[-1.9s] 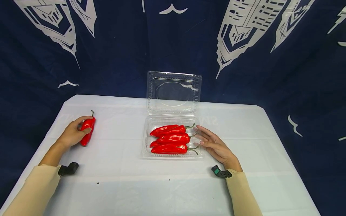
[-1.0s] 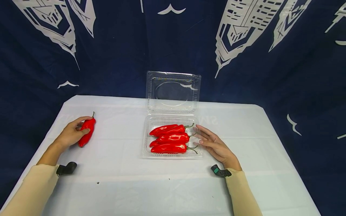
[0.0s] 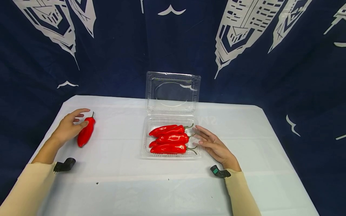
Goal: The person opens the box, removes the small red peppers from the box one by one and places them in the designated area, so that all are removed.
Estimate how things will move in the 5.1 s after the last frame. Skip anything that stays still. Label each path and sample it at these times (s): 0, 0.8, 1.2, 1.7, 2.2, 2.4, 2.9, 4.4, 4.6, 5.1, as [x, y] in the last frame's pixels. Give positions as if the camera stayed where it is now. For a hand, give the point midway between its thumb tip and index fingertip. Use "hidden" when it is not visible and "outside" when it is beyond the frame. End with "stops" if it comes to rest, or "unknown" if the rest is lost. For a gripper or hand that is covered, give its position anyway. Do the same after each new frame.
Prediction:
left hand: [93, 116] [126, 108] [139, 106] [159, 114] [170, 121] [172, 123] [175, 128] [178, 131] stops

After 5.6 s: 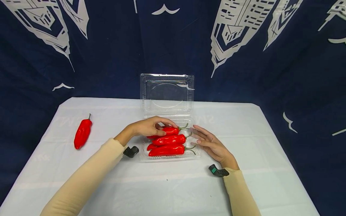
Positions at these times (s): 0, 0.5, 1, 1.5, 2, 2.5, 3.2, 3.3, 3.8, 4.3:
red pepper: [164, 132] [160, 129] [151, 121] [137, 121] [121, 119] [109, 123] [104, 130] [102, 130] [101, 131] [97, 131]
left hand: [175, 131] [173, 128] [162, 120] [147, 118] [131, 116] [117, 121] [112, 126] [111, 126] [110, 129] [106, 129]

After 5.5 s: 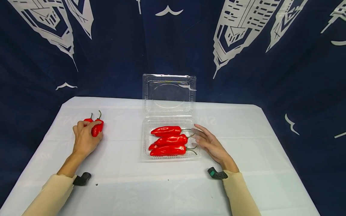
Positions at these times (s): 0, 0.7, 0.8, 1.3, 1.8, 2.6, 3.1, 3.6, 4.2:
left hand: [104, 129] [106, 125] [107, 124] [115, 123] [134, 122] [166, 132] [174, 135] [178, 137] [180, 138]

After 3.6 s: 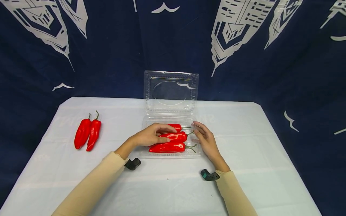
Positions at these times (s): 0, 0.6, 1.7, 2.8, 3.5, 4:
red pepper: [170, 137] [171, 138] [165, 133] [129, 120] [78, 115] [68, 125]
left hand: [177, 137] [179, 137] [174, 133] [136, 117] [84, 111] [72, 118]

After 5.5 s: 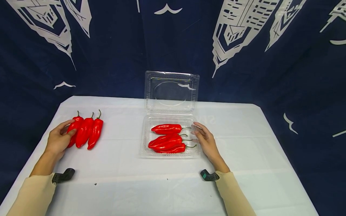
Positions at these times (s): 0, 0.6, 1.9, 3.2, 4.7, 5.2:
left hand: [79, 123] [77, 123] [72, 116] [107, 109] [151, 125] [165, 133]

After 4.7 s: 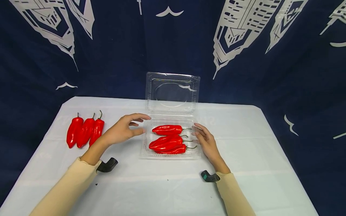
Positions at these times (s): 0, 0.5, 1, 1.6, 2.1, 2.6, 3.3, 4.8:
left hand: [152, 126] [165, 134] [170, 139] [175, 141] [177, 144] [177, 148] [177, 147] [171, 141]

